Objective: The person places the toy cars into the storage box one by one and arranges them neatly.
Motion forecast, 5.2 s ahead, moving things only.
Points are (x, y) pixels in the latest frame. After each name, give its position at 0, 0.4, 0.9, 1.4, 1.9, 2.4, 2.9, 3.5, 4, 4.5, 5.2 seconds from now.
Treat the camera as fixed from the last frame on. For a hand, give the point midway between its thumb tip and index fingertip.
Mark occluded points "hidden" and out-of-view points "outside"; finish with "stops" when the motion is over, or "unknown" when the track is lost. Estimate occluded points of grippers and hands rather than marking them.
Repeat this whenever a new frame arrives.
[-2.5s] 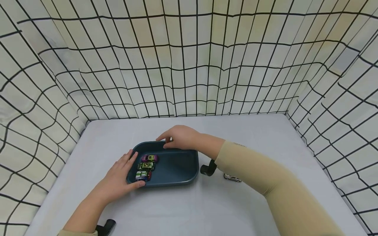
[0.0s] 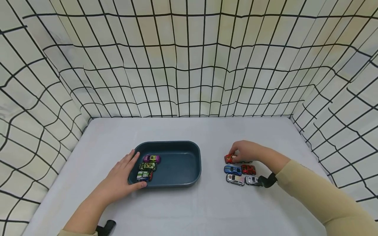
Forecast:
orange-red toy car: (232, 159) (229, 156) (229, 153) (224, 148) (206, 152) (179, 164) (171, 175) (167, 177) (164, 177) (161, 177) (159, 178)
right hand: (223, 158) (221, 156) (219, 153) (213, 147) (196, 151) (169, 163) (161, 174) (158, 175) (156, 175) (153, 175) (155, 170)

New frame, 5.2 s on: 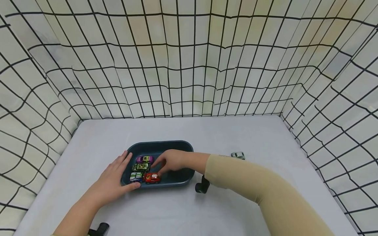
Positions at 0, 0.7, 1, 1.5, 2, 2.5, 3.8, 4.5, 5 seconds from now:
blue toy car: (224, 169) (224, 169) (224, 169) (224, 169) (224, 169) (222, 166) (218, 161) (210, 151) (187, 148)
right hand: (149, 170) (166, 153) (183, 151) (210, 158) (218, 166) (215, 166) (209, 161) (199, 151) (178, 148)

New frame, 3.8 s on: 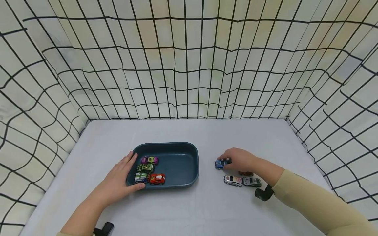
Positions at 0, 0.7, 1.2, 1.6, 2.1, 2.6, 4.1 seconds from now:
blue toy car: (223, 163) (215, 153) (193, 150) (174, 154) (165, 164) (162, 170) (162, 168)
right hand: (213, 163) (204, 153) (183, 150) (165, 154) (156, 164) (154, 169) (155, 165)

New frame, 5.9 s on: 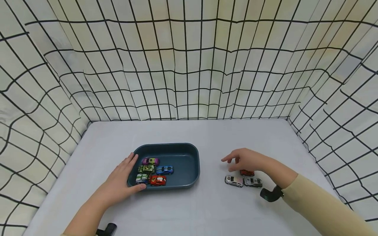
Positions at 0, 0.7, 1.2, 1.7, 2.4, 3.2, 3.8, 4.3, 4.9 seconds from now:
white toy car: (234, 181) (232, 179) (231, 180) (232, 181) (231, 178) (221, 164) (194, 154) (176, 156) (168, 161)
right hand: (218, 165) (224, 180) (224, 179) (225, 181) (222, 179) (211, 164) (185, 154) (166, 156) (159, 161)

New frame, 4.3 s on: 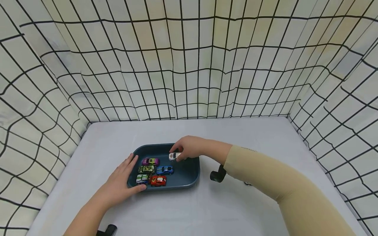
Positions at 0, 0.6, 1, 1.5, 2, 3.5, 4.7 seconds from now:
white toy car: (176, 156) (168, 161) stops
right hand: (166, 156) (159, 161) (158, 162) (159, 161) (158, 160) (163, 154) (229, 155)

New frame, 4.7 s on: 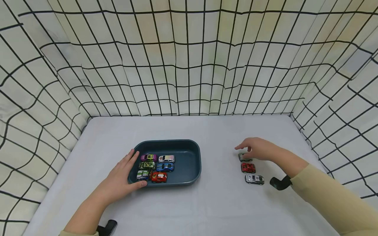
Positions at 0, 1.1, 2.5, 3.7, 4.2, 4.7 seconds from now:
pale green toy car: (245, 157) (244, 157) (215, 151) (178, 173) (179, 176) (177, 177)
right hand: (231, 153) (237, 157) (208, 150) (169, 172) (169, 176) (169, 176)

